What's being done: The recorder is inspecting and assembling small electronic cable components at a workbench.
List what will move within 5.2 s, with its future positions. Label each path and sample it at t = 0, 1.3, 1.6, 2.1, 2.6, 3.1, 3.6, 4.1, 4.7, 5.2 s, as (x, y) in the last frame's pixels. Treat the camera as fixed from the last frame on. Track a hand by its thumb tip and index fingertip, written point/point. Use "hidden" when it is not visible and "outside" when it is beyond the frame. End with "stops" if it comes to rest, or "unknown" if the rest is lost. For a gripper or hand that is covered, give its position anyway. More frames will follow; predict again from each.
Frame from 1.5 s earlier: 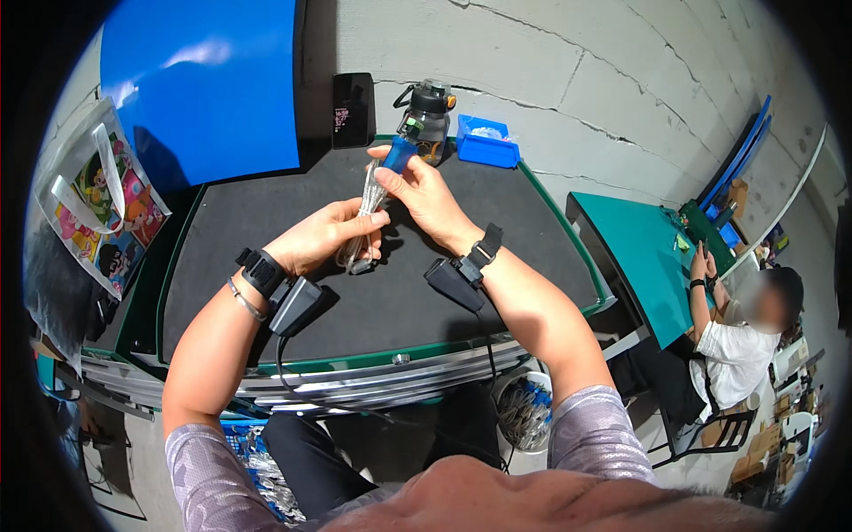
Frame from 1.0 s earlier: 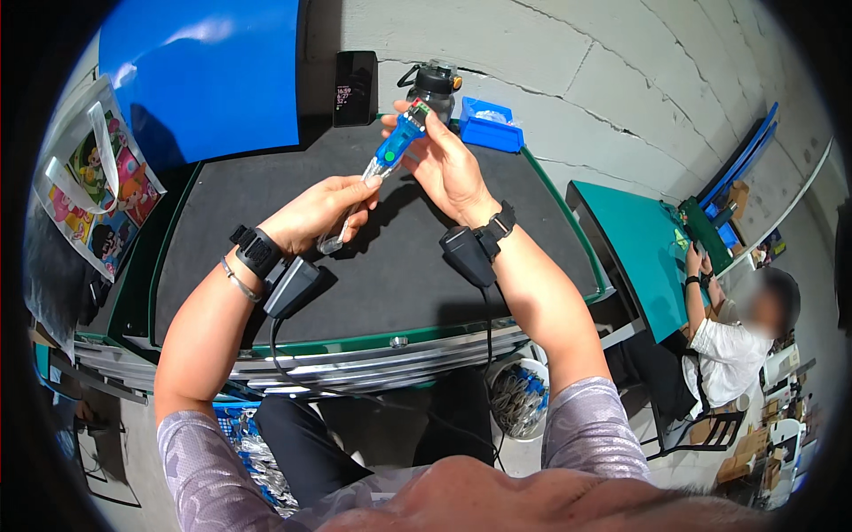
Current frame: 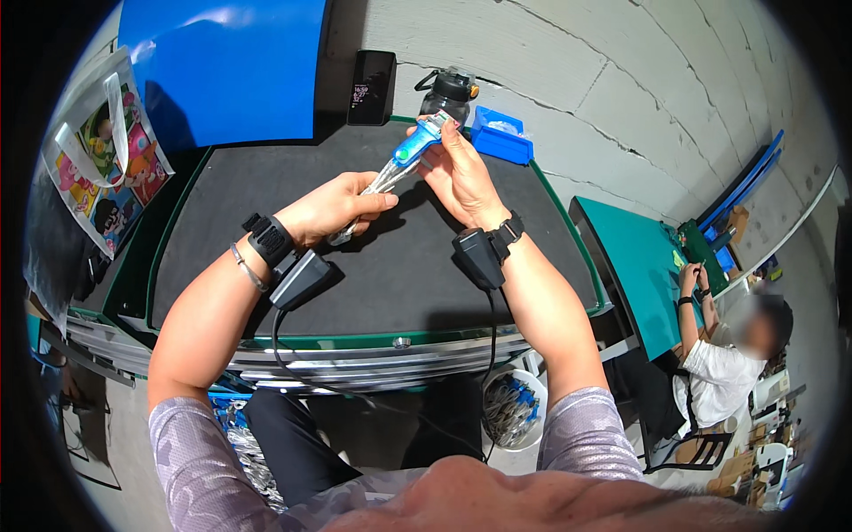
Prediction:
blue connector with coiled silver cable: (389, 174) (399, 160) (401, 159) (400, 164) (394, 166) (396, 167) (393, 164) (389, 170) (390, 171) (398, 155)
left hand: (398, 199)/(385, 206) (387, 195)/(378, 198) (393, 183)/(391, 194) (391, 173)/(401, 196) (384, 164)/(402, 186) (383, 161)/(400, 193) (391, 174)/(388, 189) (390, 175)/(392, 193) (393, 176)/(397, 190) (394, 182)/(381, 182)
right hand: (454, 122)/(420, 120) (414, 140)/(402, 143) (420, 136)/(407, 140) (424, 138)/(406, 135) (426, 139)/(403, 135) (425, 141)/(399, 130) (433, 131)/(409, 134) (424, 135)/(402, 129) (422, 137)/(404, 127) (457, 119)/(443, 102)

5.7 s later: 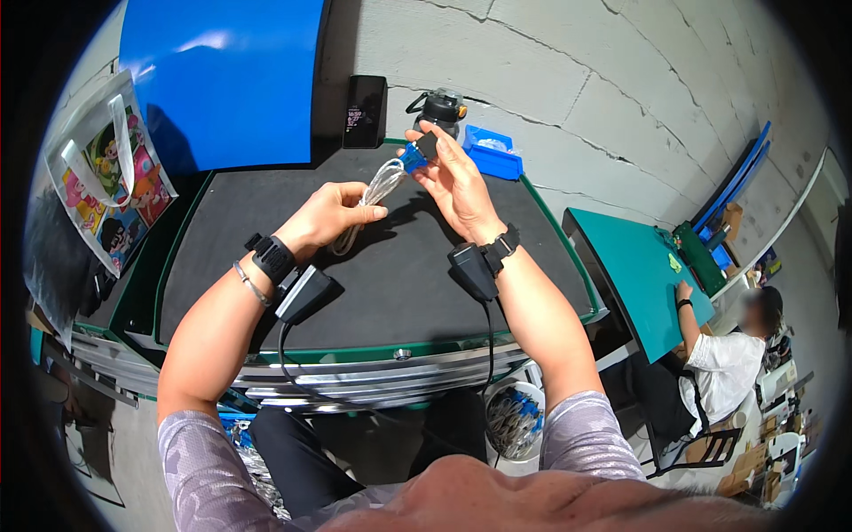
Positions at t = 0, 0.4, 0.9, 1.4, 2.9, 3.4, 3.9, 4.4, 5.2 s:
blue connector with coiled silver cable: (379, 188) (382, 202) (357, 221) (158, 379) hidden hidden hidden hidden hidden
blue red-tipped connector with coiled silver cable: hidden hidden hidden hidden hidden hidden hidden (571, 414) (356, 164)
left hand: (387, 211)/(375, 217) (388, 215)/(381, 227) (368, 226)/(358, 237) (162, 401)/(173, 381) (208, 466)/(215, 465) (181, 460)/(184, 448) (242, 384)/(248, 378) (414, 251)/(416, 249) (374, 155)/(378, 169)
right hand: (445, 140)/(425, 124) (405, 168)/(417, 146) (399, 173)/(411, 166) (396, 175)/(409, 160) (517, 453)/(520, 451) (506, 430)/(514, 431) (507, 431)/(505, 434) (557, 434)/(557, 423) (345, 225)/(341, 222)

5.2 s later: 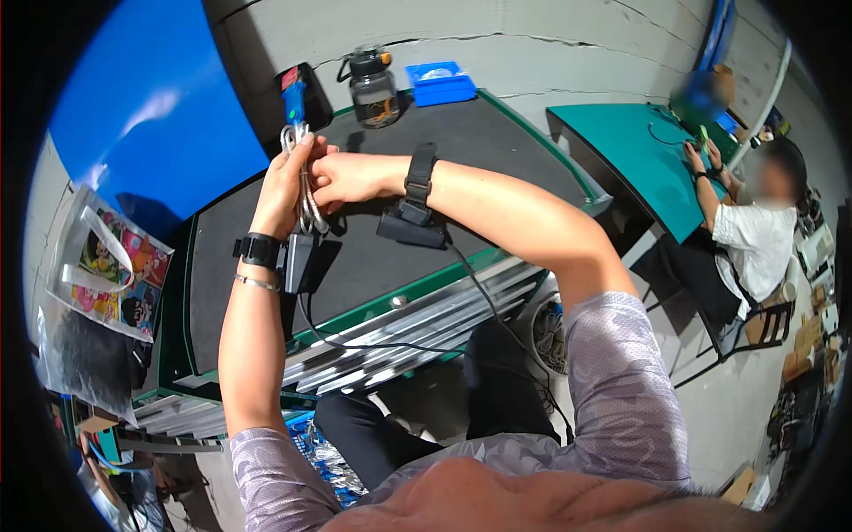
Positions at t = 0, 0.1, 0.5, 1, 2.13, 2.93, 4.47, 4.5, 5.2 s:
blue red-tipped connector with coiled silver cable: (300, 150) (292, 148) (322, 149) (325, 146) (330, 145) (333, 149) (345, 137) (345, 137) (330, 143)
left hand: (309, 136)/(322, 145) (302, 133)/(312, 142) (342, 161)/(334, 163) (341, 159)/(332, 149) (338, 171)/(332, 171) (337, 170)/(328, 160) (348, 176)/(343, 176) (352, 176)/(346, 177) (332, 150)/(339, 168)
right hand: (312, 206)/(311, 205) (322, 185)/(321, 186) (355, 92)/(337, 111) (338, 106)/(322, 122) (346, 125)/(334, 94) (344, 122)/(327, 119) (364, 97)/(364, 109) (364, 96)/(363, 109) (353, 99)/(342, 119)

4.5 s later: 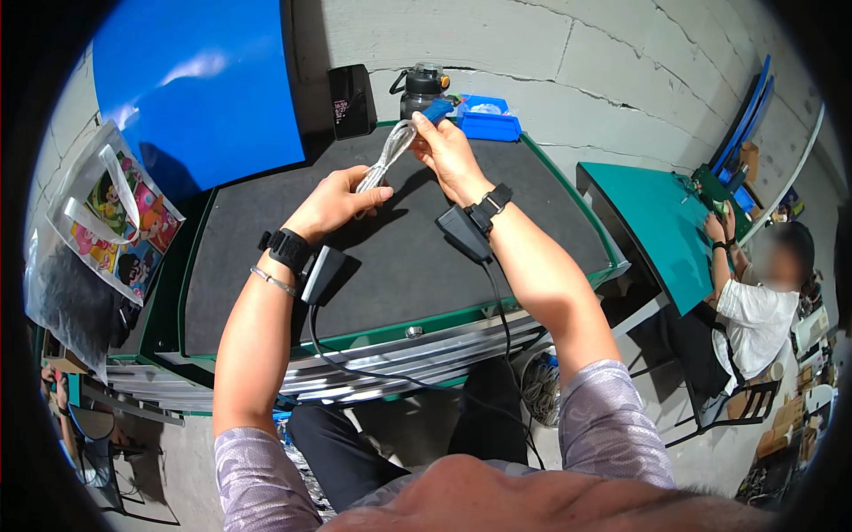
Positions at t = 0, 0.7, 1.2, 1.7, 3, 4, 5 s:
blue red-tipped connector with coiled silver cable: (391, 152) (376, 154) (381, 157) (378, 158) (396, 172) (382, 164) (378, 162)
left hand: (390, 193)/(383, 192) (377, 162)/(379, 182) (387, 171)/(378, 192) (385, 172)/(373, 191) (403, 208)/(399, 204) (390, 177)/(387, 196) (387, 178)/(380, 183)
right hand: (419, 115)/(414, 127) (410, 116)/(392, 133) (408, 120)/(397, 137) (415, 112)/(393, 112) (454, 93)/(405, 91) (449, 93)/(397, 95) (382, 147)/(374, 133)

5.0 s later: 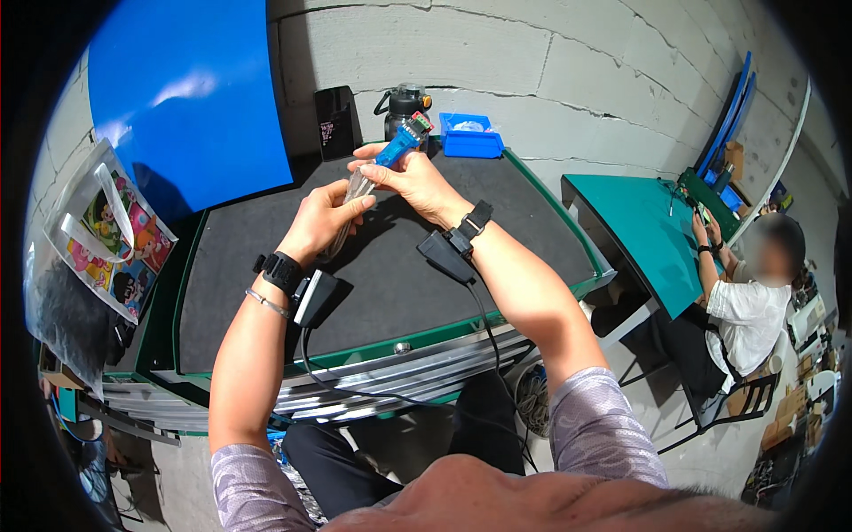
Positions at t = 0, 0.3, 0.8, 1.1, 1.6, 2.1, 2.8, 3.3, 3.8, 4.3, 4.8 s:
blue red-tipped connector with coiled silver cable: (363, 184) (363, 183) (360, 179) (359, 179) (372, 167) (370, 165) (378, 161) stops
left hand: (372, 199)/(366, 204) (372, 199)/(367, 203) (370, 196)/(361, 202) (370, 195)/(361, 203) (362, 223)/(344, 210) (350, 216)/(340, 203) (360, 197)/(350, 187) (359, 196)/(352, 188) (369, 198)/(364, 198) (368, 213)/(355, 196) (365, 211)/(347, 209)
right hand: (366, 169)/(359, 155) (365, 171)/(359, 162) (362, 179)/(360, 162) (361, 177)/(361, 158) (381, 156)/(382, 146) (385, 151)/(381, 146) (393, 144)/(391, 137) (398, 137)/(385, 147) (403, 134)/(390, 150) (398, 139)/(387, 149) (404, 136)/(382, 151)

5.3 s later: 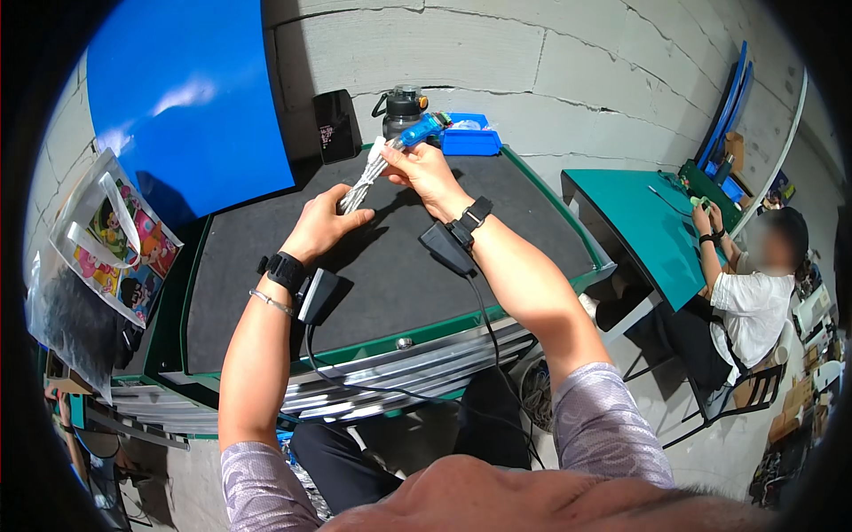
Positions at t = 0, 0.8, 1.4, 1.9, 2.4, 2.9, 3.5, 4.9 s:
blue red-tipped connector with coiled silver cable: (374, 166) (377, 160) (374, 161) (379, 170) (377, 177) (375, 178) (166, 276) hidden
left hand: (368, 212)/(353, 206) (356, 184)/(356, 195) (363, 189)/(359, 204) (372, 210)/(366, 217) (371, 202)/(376, 214) (369, 203)/(373, 218) (187, 325)/(199, 322) (306, 505)/(311, 501)
right hand: (386, 149)/(382, 150) (409, 134)/(385, 150) (392, 146)/(380, 142) (388, 147)/(373, 147) (387, 151)/(369, 157) (378, 155)/(366, 164) (361, 211)/(359, 202) (598, 333)/(588, 327)

